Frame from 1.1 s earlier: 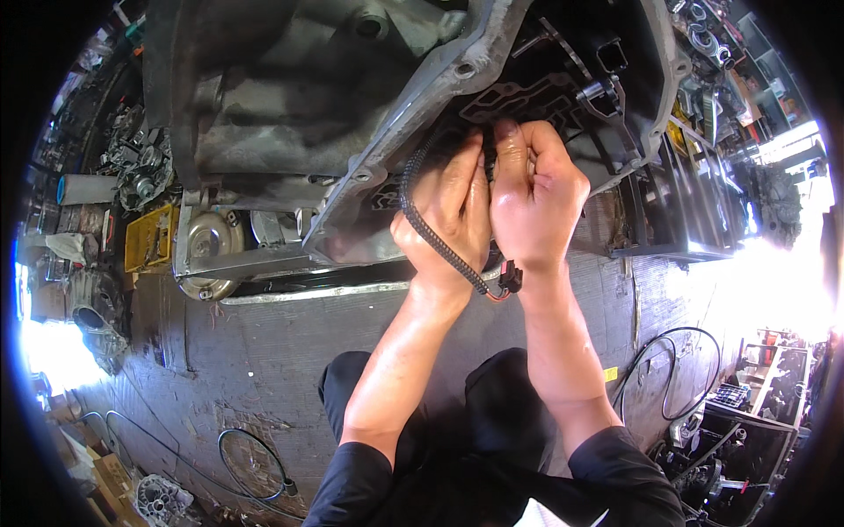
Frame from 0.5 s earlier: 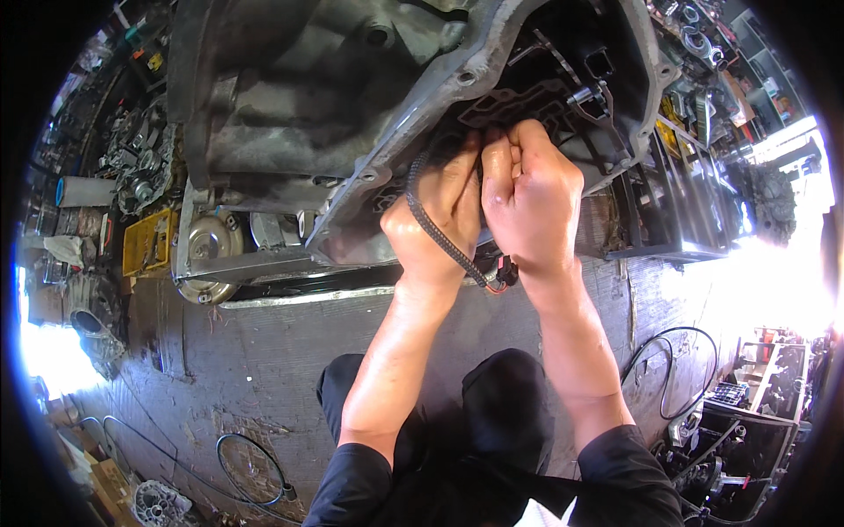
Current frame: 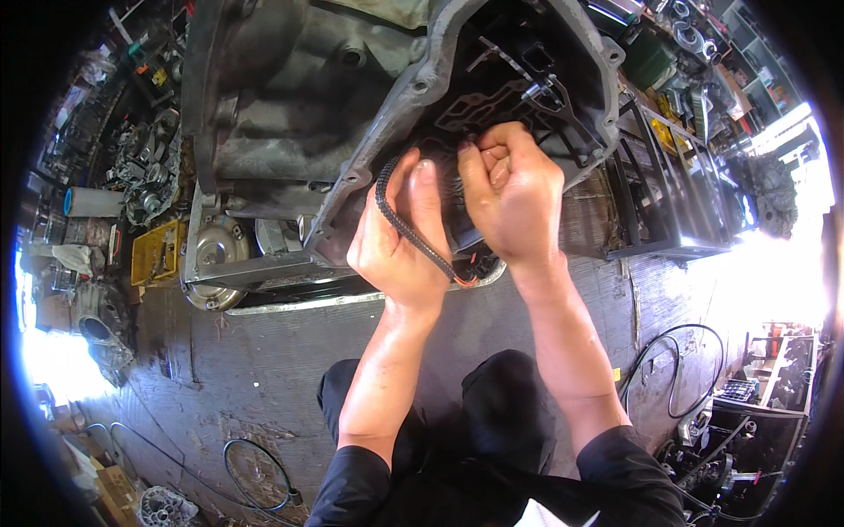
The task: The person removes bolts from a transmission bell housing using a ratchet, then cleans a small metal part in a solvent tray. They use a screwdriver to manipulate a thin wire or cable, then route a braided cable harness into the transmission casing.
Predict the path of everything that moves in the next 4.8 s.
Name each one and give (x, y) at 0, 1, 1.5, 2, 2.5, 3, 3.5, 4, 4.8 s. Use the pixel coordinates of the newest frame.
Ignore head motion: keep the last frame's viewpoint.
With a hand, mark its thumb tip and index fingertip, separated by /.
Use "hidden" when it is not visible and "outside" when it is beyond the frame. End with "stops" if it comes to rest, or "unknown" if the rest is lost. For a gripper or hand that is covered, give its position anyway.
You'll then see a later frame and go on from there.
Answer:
black braided cable harness with connector: (406, 233) (412, 232) (434, 198) (528, 175) (438, 30) (483, 46) (438, 236) (405, 241) (405, 241)
left hand: (419, 167)/(409, 153) (403, 180)/(367, 174) (393, 173)/(383, 144) (466, 151)/(507, 118) (431, 62)/(425, 44) (451, 55)/(441, 16) (427, 214)/(423, 196) (386, 238)/(396, 231) (472, 283)/(473, 272)
right hand: (472, 137)/(483, 148) (466, 134)/(474, 155) (466, 141)/(474, 155) (459, 148)/(476, 156) (457, 142)/(468, 152) (457, 140)/(470, 151) (458, 134)/(450, 158) (460, 136)/(460, 161) (469, 144)/(447, 172)

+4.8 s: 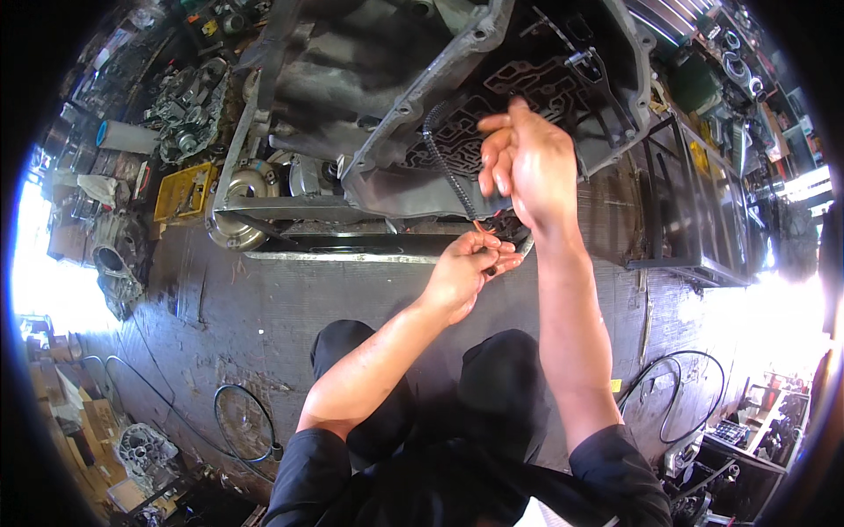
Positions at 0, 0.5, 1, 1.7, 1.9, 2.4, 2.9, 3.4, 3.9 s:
left hand: (496, 252)/(498, 242) (450, 223)/(458, 209) (454, 215)/(457, 199) (455, 207)/(471, 207) (451, 205)/(467, 196) (448, 215)/(468, 201) (448, 208)/(460, 198) (451, 204)/(460, 200) (455, 198)/(466, 195)
right hand: (513, 111)/(489, 134) (455, 254)/(460, 223) (505, 169)/(513, 158) (501, 148)/(515, 151) (500, 140)/(516, 147) (478, 229)/(468, 216) (512, 148)/(520, 137) (513, 137)/(530, 139) (515, 129)/(524, 137)

